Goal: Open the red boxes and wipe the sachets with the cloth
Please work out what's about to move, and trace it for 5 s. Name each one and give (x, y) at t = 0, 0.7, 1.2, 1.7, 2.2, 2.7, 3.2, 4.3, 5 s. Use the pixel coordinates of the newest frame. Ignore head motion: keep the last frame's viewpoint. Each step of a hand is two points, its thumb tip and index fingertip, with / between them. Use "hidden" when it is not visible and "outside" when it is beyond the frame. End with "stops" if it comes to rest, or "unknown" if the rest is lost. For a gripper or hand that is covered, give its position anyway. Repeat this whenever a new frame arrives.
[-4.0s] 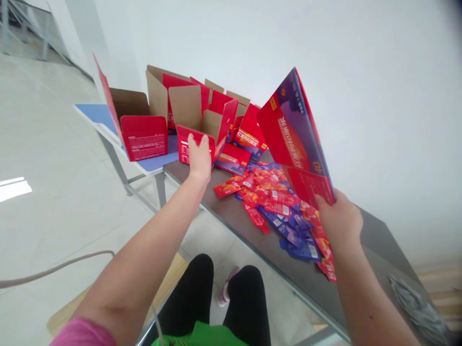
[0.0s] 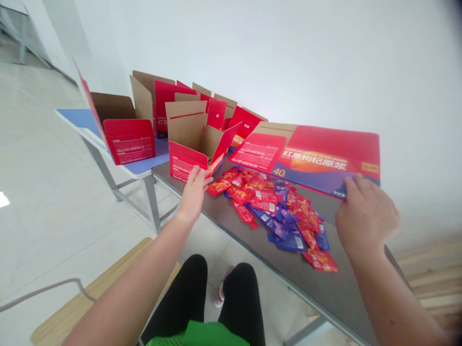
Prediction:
red cardboard box: (310, 159) (280, 218) (316, 279) (290, 177) (256, 138) (224, 135) stops
gray cloth: hidden (401, 294) (401, 294) (401, 294) (401, 294) (401, 294) (401, 294) (389, 277) (390, 317)
red sachet: (321, 260) (321, 260) (321, 260) (321, 260) (321, 260) (321, 260) (321, 260) (339, 263) (348, 308)
right hand: (348, 196)/(344, 173) (334, 289)/(362, 273) unknown

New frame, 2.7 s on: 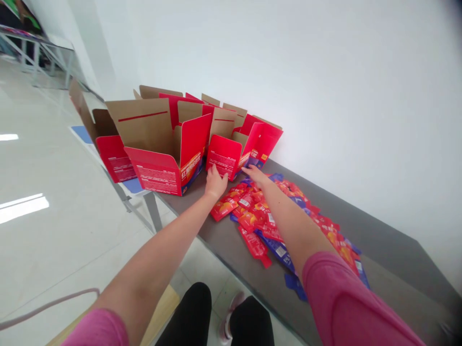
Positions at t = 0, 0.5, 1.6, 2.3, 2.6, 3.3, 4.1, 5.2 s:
red sachet: (369, 333) (369, 333) (394, 333) outside outside outside hidden outside
left hand: (226, 174)/(216, 164) (247, 205)/(249, 192) (366, 336)/(380, 324) outside outside outside outside outside
right hand: (243, 166)/(247, 162) (327, 223)/(322, 216) outside outside outside outside outside outside

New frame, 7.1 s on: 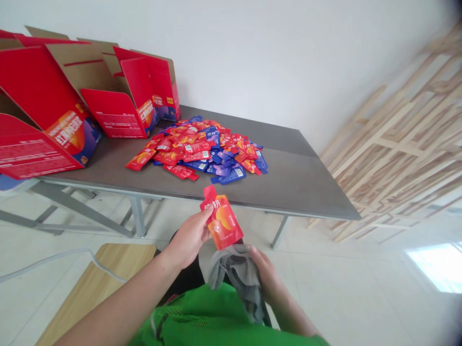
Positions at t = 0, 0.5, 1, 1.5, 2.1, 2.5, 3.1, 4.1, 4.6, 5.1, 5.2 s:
gray cloth: (237, 274) (287, 204) (283, 210) (272, 223) (240, 241) (247, 245) (265, 226) (262, 257) (284, 205) (253, 201) (247, 195)
red sachet: (222, 220) (298, 183) (297, 189) (307, 184) stops
blue sachet: (230, 176) (230, 176) (232, 173) (244, 215) (241, 215) (239, 214) (241, 251) (269, 215) (301, 185) (297, 188) (297, 188)
left hand: (216, 206)/(227, 212) (235, 205)/(239, 201) (238, 178)/(242, 170) (240, 202)/(245, 205) (238, 226)/(243, 231) (237, 230)/(242, 224) (236, 248)/(238, 261) (238, 225)/(241, 245) (230, 228)/(232, 247) stops
right hand: (247, 246)/(235, 250) (300, 190)/(296, 196) (299, 199)/(289, 204) (284, 230)/(279, 216) (246, 229)/(242, 219) (256, 214)/(248, 215) (277, 213)/(265, 211) (272, 227)/(265, 231) (300, 190)/(294, 194) (245, 182)/(246, 175) (238, 176)/(240, 173)

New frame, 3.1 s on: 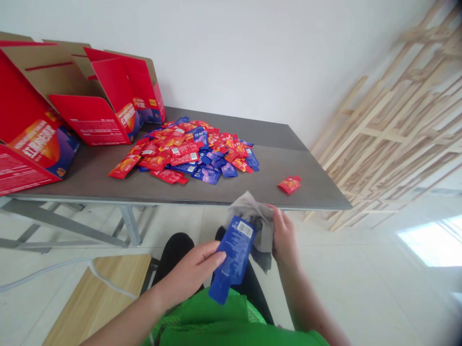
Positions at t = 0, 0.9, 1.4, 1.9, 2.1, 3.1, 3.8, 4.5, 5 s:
gray cloth: (258, 226) (258, 257) (277, 202) (246, 201) (240, 195) (254, 258) (231, 293) (266, 218) (268, 256)
blue sachet: (234, 255) (263, 214) (293, 180) (289, 183) stops
blue sachet: (229, 170) (229, 170) (229, 170) (229, 170) (227, 169) (221, 229) (230, 225) (226, 228) (275, 226)
left hand: (229, 252)/(232, 265) (229, 228)/(233, 249) (222, 231)/(225, 251) (223, 230)/(227, 249) (221, 231)/(225, 252) (216, 212)/(230, 212) (233, 235)/(235, 215) (225, 236)/(226, 235) (257, 234)/(256, 243)
right hand: (269, 212)/(258, 210) (266, 226)/(260, 230) (292, 185)/(287, 190) (237, 182)/(238, 174) (230, 176)/(232, 173) (255, 227)/(252, 216) (228, 235)/(224, 229) (277, 217)/(280, 206) (271, 222)/(266, 227)

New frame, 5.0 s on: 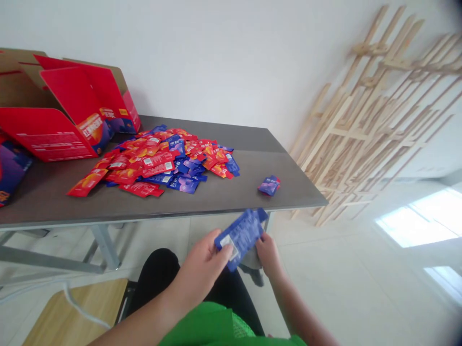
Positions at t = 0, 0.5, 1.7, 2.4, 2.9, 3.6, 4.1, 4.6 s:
gray cloth: (252, 263) (256, 255) (242, 248) (210, 297) (224, 293) (213, 291) (259, 236) hidden
blue sachet: (241, 236) (268, 180) (257, 182) stops
red sachet: (222, 171) (222, 171) (222, 198) (214, 249) (205, 244) (200, 226) (274, 198) hidden
left hand: (232, 244)/(232, 254) (260, 187)/(264, 186) (232, 207)/(235, 207) (209, 211)/(213, 220) (194, 222)/(215, 224) (190, 207)/(209, 203) (202, 224)/(215, 220) (208, 228)/(221, 226)
right hand: (252, 228)/(249, 233) (266, 233)/(261, 240) (251, 223)/(248, 227) (221, 253)/(218, 253) (214, 259)/(220, 260) (212, 261)/(206, 260) (271, 204)/(266, 208) unknown

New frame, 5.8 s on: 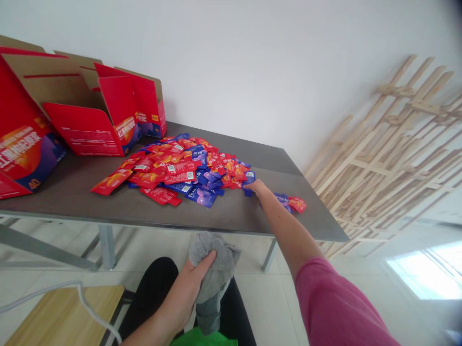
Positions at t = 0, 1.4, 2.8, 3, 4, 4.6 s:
gray cloth: (214, 271) (219, 316) (224, 292) (226, 296) (220, 292) (236, 238)
blue sachet: (249, 181) (238, 242) (287, 204) (289, 202) (285, 204) (285, 204)
red sachet: hidden (245, 179) (245, 179) (245, 179) (244, 177) (227, 216)
left hand: (217, 252)/(219, 245) (231, 268)/(233, 265) (210, 294)/(226, 274) (210, 297)/(227, 277) (202, 298)/(223, 275) (230, 248)/(236, 233)
right hand: (245, 179)/(248, 178) (261, 247)/(245, 241) unknown

